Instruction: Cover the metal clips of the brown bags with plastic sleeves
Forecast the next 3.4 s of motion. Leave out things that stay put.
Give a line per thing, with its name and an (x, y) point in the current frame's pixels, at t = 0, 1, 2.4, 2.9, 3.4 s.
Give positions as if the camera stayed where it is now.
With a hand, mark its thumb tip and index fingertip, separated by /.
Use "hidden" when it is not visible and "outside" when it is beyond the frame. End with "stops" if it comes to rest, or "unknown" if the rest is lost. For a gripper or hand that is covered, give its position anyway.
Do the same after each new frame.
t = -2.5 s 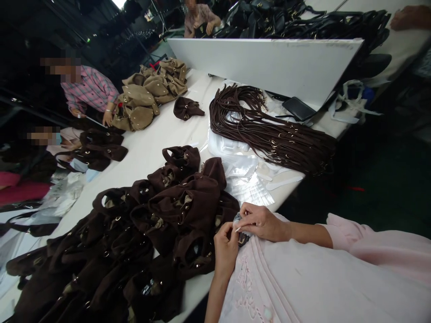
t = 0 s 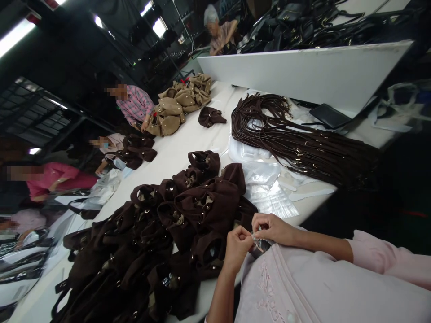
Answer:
small clear plastic packet: (259, 244) (249, 244) hidden hidden (196, 210)
brown suede bag: (210, 117) (210, 117) (207, 105) (208, 110) (204, 113)
left hand: (254, 239)/(250, 241) (244, 227)/(242, 238) unknown
right hand: (255, 237)/(257, 238) (251, 235)/(254, 240) (228, 126)/(225, 121) (206, 110)/(208, 112) (202, 98)/(184, 92)

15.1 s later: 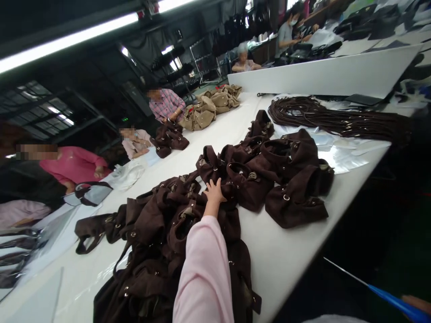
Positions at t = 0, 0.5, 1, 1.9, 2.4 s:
blue long-nozzle lighter: hidden hidden (410, 263) (398, 306) (378, 318)
brown suede bag: hidden (234, 192) (259, 237) outside outside
left hand: (229, 203)/(222, 181) (229, 187)/(226, 182) unknown

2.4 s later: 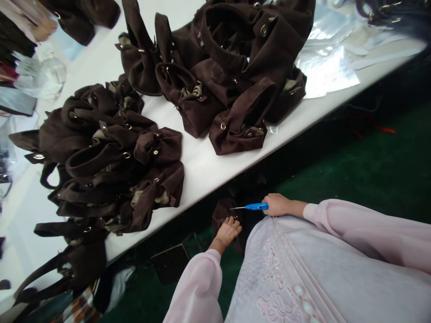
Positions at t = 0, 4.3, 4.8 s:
blue long-nozzle lighter: (254, 206) (283, 187) (266, 217)
brown suede bag: (139, 57) (122, 158) (204, 208)
left hand: (237, 229)/(239, 230) (119, 173)/(102, 172) (199, 227)/(191, 224)
right hand: (268, 212)/(269, 213) (290, 195)/(285, 192) (278, 226)/(283, 228)

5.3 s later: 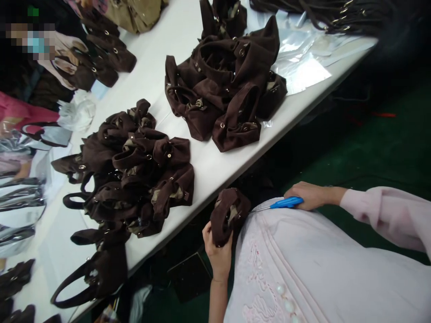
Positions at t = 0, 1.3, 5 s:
blue long-nozzle lighter: (281, 204) (251, 206) hidden
brown suede bag: (197, 112) (197, 112) (196, 206)
left hand: (228, 231)/(217, 222) (236, 227)/(243, 227) (193, 207)/(178, 211)
right hand: (290, 206)/(295, 206) (264, 204)/(268, 205) unknown

